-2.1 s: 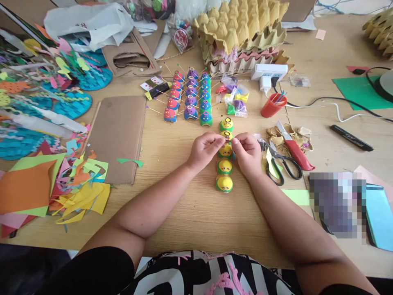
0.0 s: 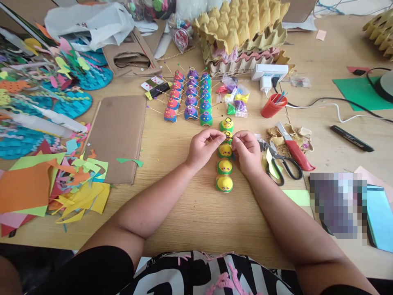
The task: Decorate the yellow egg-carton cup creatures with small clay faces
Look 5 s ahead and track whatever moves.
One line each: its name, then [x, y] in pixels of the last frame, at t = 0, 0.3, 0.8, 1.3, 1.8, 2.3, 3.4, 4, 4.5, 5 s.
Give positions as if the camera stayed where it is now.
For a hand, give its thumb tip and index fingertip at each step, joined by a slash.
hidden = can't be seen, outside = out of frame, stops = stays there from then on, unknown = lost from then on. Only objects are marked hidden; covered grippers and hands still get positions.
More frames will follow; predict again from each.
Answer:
left hand: [226, 135]/[224, 136] [226, 135]/[223, 138] [224, 134]/[222, 135] [224, 134]/[221, 137] [223, 134]/[222, 134] [220, 130]/[218, 140] [223, 132]/[219, 131] [225, 133]/[219, 134] [224, 133]/[219, 135] [216, 124]/[212, 129]
right hand: [233, 136]/[234, 140] [235, 135]/[234, 145] [233, 135]/[233, 141] [233, 136]/[232, 140] [234, 135]/[232, 138] [238, 133]/[232, 145] [233, 135]/[231, 143] [233, 134]/[233, 141] [235, 133]/[231, 141] [222, 141]/[224, 140]

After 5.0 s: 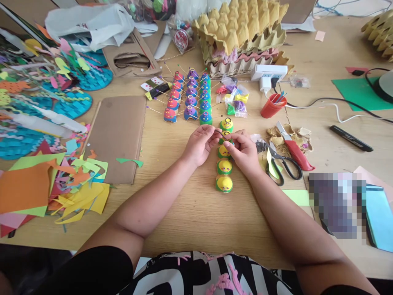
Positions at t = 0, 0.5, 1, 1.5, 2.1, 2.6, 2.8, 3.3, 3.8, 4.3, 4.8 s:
thin black clay strip: [223, 136] [225, 136] [226, 138] [227, 140] [227, 147] stops
left hand: [215, 124]/[212, 129] [218, 129]/[215, 132] [220, 130]/[216, 134] [226, 136]/[221, 134] [229, 139]/[227, 138] [229, 141]/[228, 138] [229, 143]/[228, 138] [225, 135]/[227, 137] [226, 142]/[226, 137] [227, 143]/[227, 137] [225, 137]/[228, 137]
right hand: [222, 142]/[223, 140] [230, 137]/[229, 140] [229, 137]/[228, 142] [230, 139]/[233, 144] [232, 144]/[233, 148] [232, 146]/[233, 150] [231, 146]/[233, 149] [233, 142]/[234, 147] [231, 146]/[230, 146] [229, 146]/[230, 146] [228, 142]/[230, 144]

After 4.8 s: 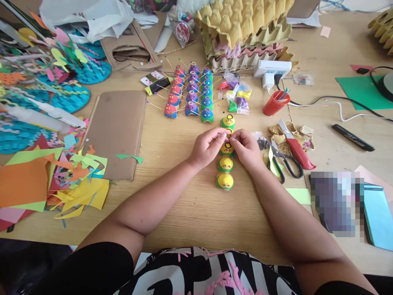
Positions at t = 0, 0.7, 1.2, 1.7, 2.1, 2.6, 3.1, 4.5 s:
small black clay piece: hidden hidden [226, 138] [227, 138] [227, 137] [242, 130] [237, 134] [236, 137]
right hand: [229, 139]/[232, 141] [230, 142]/[230, 141] [230, 141]/[230, 141] [227, 142]/[229, 142] [227, 139]/[231, 143] [242, 139]/[243, 132] [243, 127]/[249, 126] [242, 130]/[241, 149]

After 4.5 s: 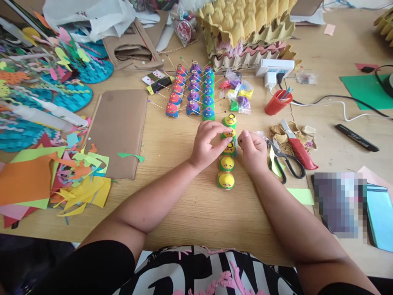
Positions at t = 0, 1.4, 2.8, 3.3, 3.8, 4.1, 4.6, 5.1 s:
left hand: [231, 137]/[231, 131] [233, 139]/[232, 133] [229, 135]/[229, 131] [228, 135]/[228, 131] [235, 141]/[234, 135] [236, 144]/[237, 140] [234, 140]/[235, 133] [233, 139]/[235, 137]
right hand: [243, 130]/[242, 149] [245, 128]/[238, 150] [237, 132]/[233, 133] [243, 129]/[239, 142] [243, 129]/[238, 150] [240, 137]/[236, 154] [235, 135]/[233, 139] [234, 136]/[234, 146]

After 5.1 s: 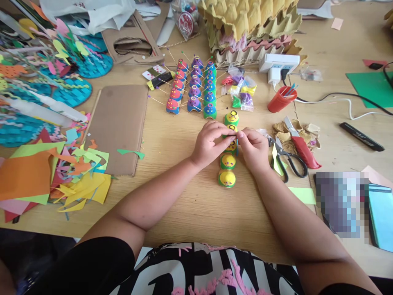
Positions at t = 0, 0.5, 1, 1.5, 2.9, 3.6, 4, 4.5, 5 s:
left hand: [235, 136]/[237, 134] [234, 134]/[234, 132] [234, 136]/[237, 131] [231, 133]/[233, 125] [232, 134]/[234, 129] [233, 134]/[235, 131] [232, 131]/[231, 133] [229, 128]/[227, 136] [237, 138]/[237, 131]
right hand: [237, 132]/[236, 143] [254, 121]/[248, 129] [236, 132]/[235, 139] [247, 126]/[242, 141] [235, 134]/[231, 132] [234, 132]/[234, 137] [242, 129]/[234, 141] [232, 133]/[230, 135] [241, 127]/[238, 145]

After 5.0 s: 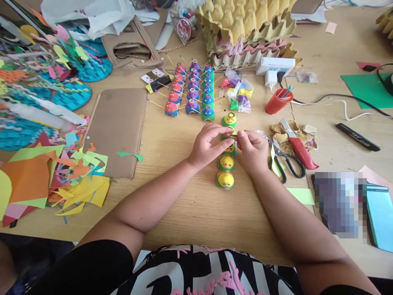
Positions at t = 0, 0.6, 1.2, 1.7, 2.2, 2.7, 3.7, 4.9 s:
left hand: [235, 140]/[234, 132] [229, 133]/[226, 134] [229, 133]/[228, 131] [230, 133]/[229, 133] [230, 133]/[227, 136] [229, 132]/[223, 143] [230, 132]/[225, 135] [233, 135]/[228, 135]
right hand: [238, 129]/[236, 146] [228, 137]/[228, 127] [238, 131]/[235, 139] [240, 131]/[231, 139] [231, 135]/[230, 137] [233, 134]/[234, 147] [228, 138]/[229, 131] [234, 135]/[233, 135]

